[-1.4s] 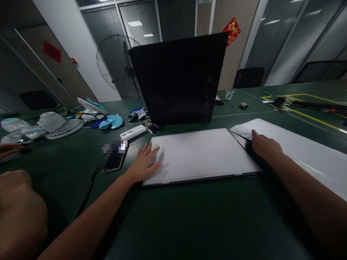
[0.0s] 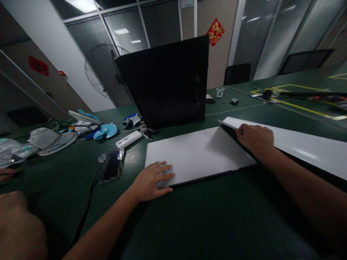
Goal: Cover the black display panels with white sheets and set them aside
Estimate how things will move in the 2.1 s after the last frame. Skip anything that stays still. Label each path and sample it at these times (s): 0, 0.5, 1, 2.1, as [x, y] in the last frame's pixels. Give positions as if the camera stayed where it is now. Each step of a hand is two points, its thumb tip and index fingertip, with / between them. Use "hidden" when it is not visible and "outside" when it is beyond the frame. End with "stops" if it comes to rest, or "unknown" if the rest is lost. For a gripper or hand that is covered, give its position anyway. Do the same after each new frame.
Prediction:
glossy white sheet: [290, 144] [239, 147] [203, 153] [192, 152]
left hand: [169, 191]/[174, 176] [169, 188]/[170, 160] [162, 175]/[166, 175] [146, 168]/[151, 165]
right hand: [236, 130]/[240, 133] [205, 161]/[207, 161] [205, 168]/[196, 166] [238, 135]/[237, 134]

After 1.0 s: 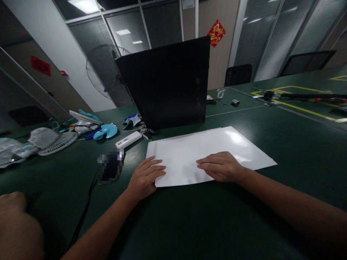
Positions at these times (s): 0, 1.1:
glossy white sheet: [203, 155] [193, 154]
left hand: [161, 177]/[166, 176] [146, 169]/[151, 167]
right hand: [205, 170]/[196, 168] [239, 136]/[238, 136]

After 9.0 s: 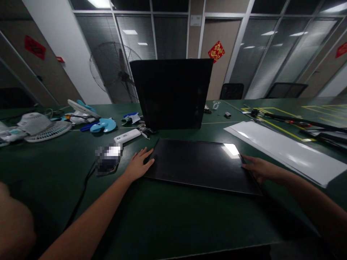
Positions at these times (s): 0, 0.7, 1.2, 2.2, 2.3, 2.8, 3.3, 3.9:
black display panel: [198, 163] [182, 158] stops
glossy white sheet: [279, 148] [280, 150] [283, 150] [198, 156] [183, 158] [186, 159] [186, 158] [182, 154]
left hand: [153, 159]/[152, 151] [157, 162]/[153, 165] [162, 168]/[166, 160] [150, 150]/[153, 148] [153, 153]/[154, 149] [158, 167]/[161, 157] [156, 165]/[159, 156] [152, 160]/[153, 154]
right hand: [238, 165]/[238, 157] [254, 144]/[258, 145] [254, 147]/[255, 149] [200, 172]/[196, 172] [197, 176]/[192, 175] [197, 184]/[195, 177] [199, 183]/[189, 174] [195, 168]/[188, 165]

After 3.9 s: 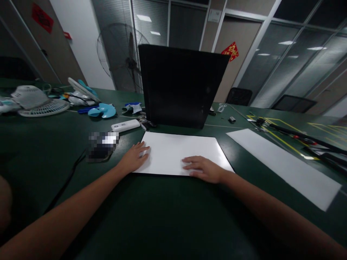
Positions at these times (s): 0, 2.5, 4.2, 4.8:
matte translucent white sheet: [278, 160] [199, 162] [182, 155] [182, 155]
matte translucent white sheet: hidden [273, 159] [280, 161] [281, 162]
left hand: [148, 154]/[150, 148] [147, 163]/[159, 155] [136, 162]/[147, 160] [140, 154]/[147, 151]
right hand: [192, 169]/[185, 165] [168, 180]/[165, 180] [246, 144]/[246, 146] [245, 145]/[248, 145]

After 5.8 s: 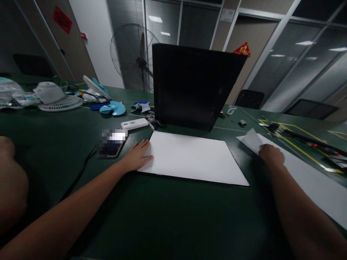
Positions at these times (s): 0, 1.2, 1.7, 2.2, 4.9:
matte translucent white sheet: [296, 173] [191, 160] stops
left hand: [152, 157]/[151, 143] [146, 150]/[152, 144] [146, 149]/[152, 145] stops
right hand: [260, 149]/[263, 148] [176, 180]/[168, 173] [176, 173]/[169, 166] [170, 175]/[166, 168] unknown

